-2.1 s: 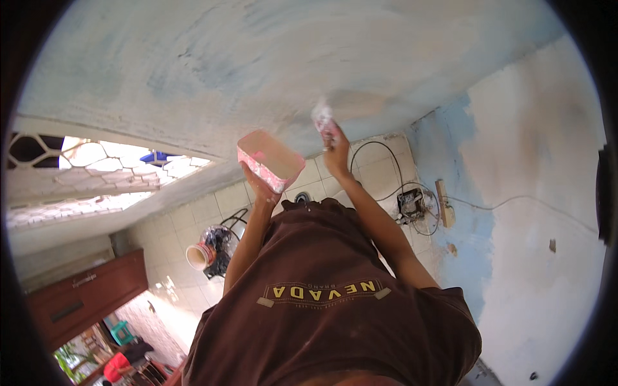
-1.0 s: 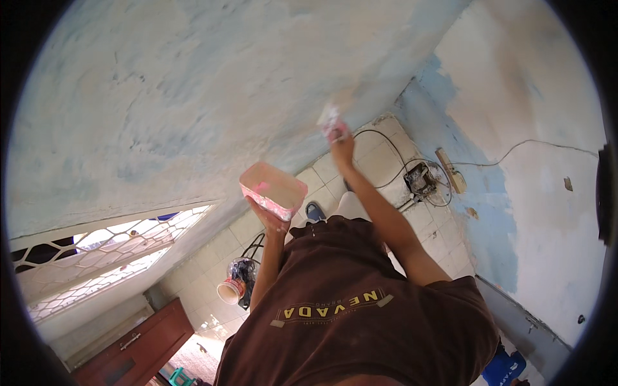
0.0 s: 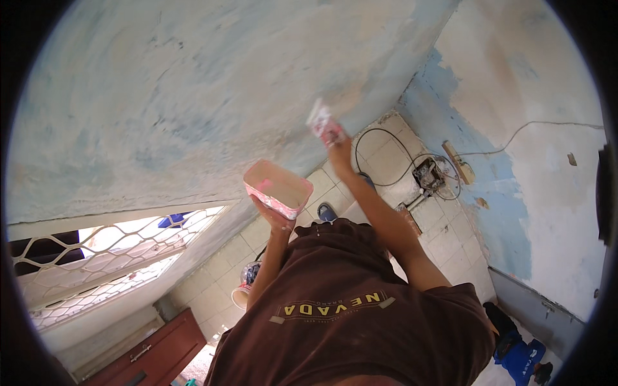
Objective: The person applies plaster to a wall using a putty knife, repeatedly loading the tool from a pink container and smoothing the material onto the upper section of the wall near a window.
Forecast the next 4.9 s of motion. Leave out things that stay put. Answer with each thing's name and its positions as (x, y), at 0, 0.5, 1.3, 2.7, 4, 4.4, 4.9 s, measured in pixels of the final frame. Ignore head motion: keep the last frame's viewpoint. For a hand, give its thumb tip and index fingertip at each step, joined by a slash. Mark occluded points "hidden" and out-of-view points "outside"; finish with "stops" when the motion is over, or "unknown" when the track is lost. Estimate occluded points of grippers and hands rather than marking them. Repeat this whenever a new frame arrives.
pink plastic plaster container: (278, 188) (271, 195) (268, 196) (279, 212) (267, 207) (261, 209) (261, 213)
wide red putty knife: (326, 124) (279, 135) (322, 111) (359, 132) (346, 123) (307, 116) (290, 152)
left hand: (251, 195)/(266, 175) (247, 201)/(263, 180) (243, 204)/(258, 182) (257, 217)/(277, 196) (240, 207)/(257, 192) (232, 207)/(254, 193) (234, 211)/(256, 196)
right hand: (330, 130)/(328, 120) (274, 134)/(281, 118) (322, 122)/(326, 106) (356, 130)/(357, 127) (347, 125)/(346, 122) (300, 127)/(305, 113) (291, 161)/(290, 156)

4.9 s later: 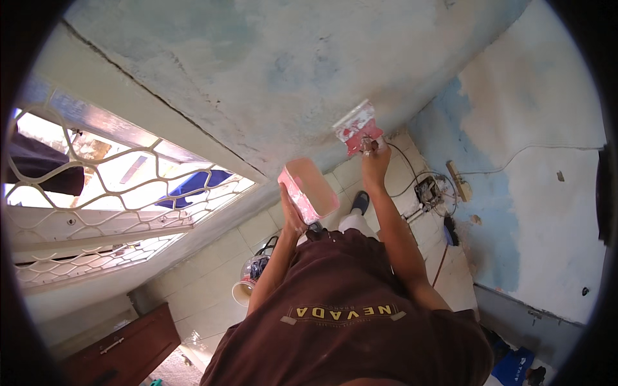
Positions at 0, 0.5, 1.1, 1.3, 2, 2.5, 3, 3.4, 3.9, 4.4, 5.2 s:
pink plastic plaster container: (308, 190) (291, 203) (282, 206) (289, 206) (287, 205) (306, 204) (324, 222) (321, 241) (332, 218) (320, 210) (320, 198)
wide red putty knife: (359, 130) (283, 157) (278, 170) (362, 121) (339, 109) (362, 166) (385, 174) (380, 150) (372, 140) (367, 136) (354, 186)
left hand: (281, 183)/(304, 173) (268, 197)/(290, 184) (258, 204)/(278, 189) (259, 207)/(278, 191) (259, 208)/(277, 191) (282, 207)/(299, 191) (314, 218)/(322, 214) (315, 237)/(322, 236) (334, 215)/(334, 215) (311, 207)/(321, 203) (284, 187)/(310, 174)
right hand: (360, 138)/(357, 135) (290, 162)/(295, 145) (282, 177)/(280, 154) (350, 130)/(358, 117) (326, 117)/(331, 103) (367, 171)/(365, 170) (388, 177)/(387, 174) (384, 148)/(378, 149) (376, 140)/(372, 140) (371, 142)/(370, 138) (365, 195)/(360, 196)

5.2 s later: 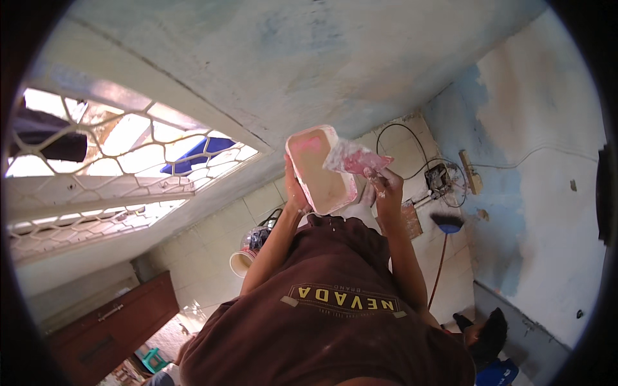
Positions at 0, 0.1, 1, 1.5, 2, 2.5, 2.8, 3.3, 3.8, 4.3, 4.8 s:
pink plastic plaster container: (321, 171) (317, 172) (301, 178) (304, 189) (308, 191) (311, 199) (314, 201) (317, 206) (296, 185) (309, 185) (291, 173)
wide red putty knife: (357, 160) (347, 154) (334, 157) (335, 169) (341, 175) (339, 178) (339, 171) (343, 137) (337, 151) (329, 149) (299, 172)
left hand: (283, 156)/(312, 144) (279, 157)/(308, 145) (268, 168)/(295, 157) (270, 174)/(297, 165) (275, 177)/(302, 168) (279, 185)/(306, 175) (282, 187)/(308, 178) (284, 190)/(309, 181) (265, 186)/(289, 170) (280, 181)/(306, 168) (256, 173)/(280, 148)
right hand: (368, 171)/(363, 171) (360, 170)/(356, 172) (343, 144)/(340, 138) (339, 149)/(338, 150) (345, 158)/(345, 157) (349, 162)/(349, 164) (349, 155)/(349, 161) (356, 126)/(358, 135) (350, 160)/(360, 149) (335, 160)/(348, 152) (306, 166)/(305, 152)

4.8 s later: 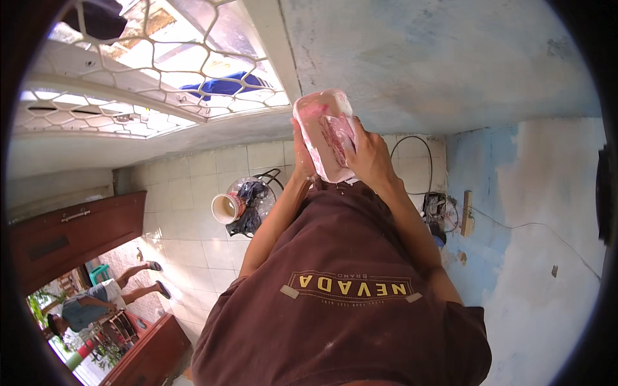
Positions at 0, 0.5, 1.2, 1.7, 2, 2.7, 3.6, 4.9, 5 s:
pink plastic plaster container: (325, 135) (343, 125) (356, 144) (342, 142) (323, 130) (298, 116) (284, 128) stops
wide red putty knife: (339, 136) (385, 122) (374, 146) (363, 137) (331, 131) (321, 117) (322, 121) (329, 128) (331, 125)
left hand: (291, 120)/(324, 107) (310, 112)/(339, 100) (335, 135)/(353, 121) (320, 129)/(338, 114) (289, 119)/(318, 103) (261, 104)/(293, 92) (250, 112)/(278, 99) (252, 116)/(277, 104) (251, 117)/(276, 105)
right hand: (349, 133)/(353, 120) (393, 122)/(398, 114) (377, 150)/(380, 134) (369, 134)/(374, 128) (333, 133)/(339, 123) (340, 119)/(350, 101) (339, 144)/(337, 147) (337, 138)/(342, 118) (338, 131)/(346, 113)

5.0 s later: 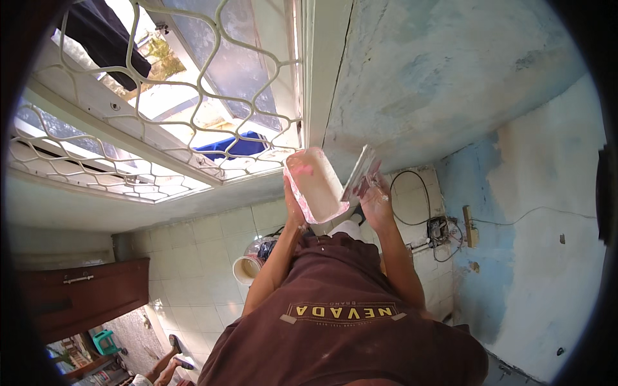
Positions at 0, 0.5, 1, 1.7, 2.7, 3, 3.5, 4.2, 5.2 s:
pink plastic plaster container: (316, 185) (306, 184) (302, 177) stops
wide red putty knife: (362, 175) (369, 105) (363, 100) (366, 110) (365, 111) (370, 108) (360, 107) (361, 114) (355, 114)
left hand: (285, 176)/(306, 163) (273, 178)/(294, 163) (268, 172)/(289, 157) stops
right hand: (371, 179)/(371, 162) (372, 108)/(383, 106) (366, 105)/(379, 103) (369, 113)/(379, 111) (368, 118)/(379, 114) (378, 117)/(384, 113) (364, 113)/(372, 108) (364, 122)/(372, 118) (359, 118)/(366, 112)

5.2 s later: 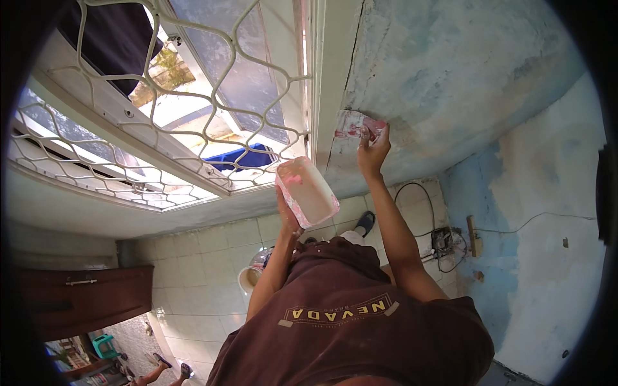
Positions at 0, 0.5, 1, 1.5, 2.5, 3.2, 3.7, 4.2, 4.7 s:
pink plastic plaster container: (307, 192) (307, 191) (311, 192) (309, 192) (309, 191) (308, 195) (320, 194) (330, 196) (335, 197)
wide red putty knife: (360, 126) (364, 133) (380, 129) (384, 114) (378, 113) (377, 141) (362, 186) (347, 180) (354, 185)
left hand: (276, 184)/(296, 171) (277, 184)/(296, 170) (281, 184)/(300, 170) (278, 184)/(298, 170) (277, 184)/(296, 171) (279, 188)/(299, 177) (289, 185)/(308, 170) (299, 186)/(318, 169) (303, 193)/(321, 175)
right hand: (364, 130)/(370, 125) (367, 137)/(374, 132) (385, 132)/(392, 131) (389, 123)/(397, 120) (384, 120)/(390, 117) (383, 144)/(388, 142) (372, 185)/(386, 159) (352, 186)/(356, 169) (357, 192)/(356, 175)

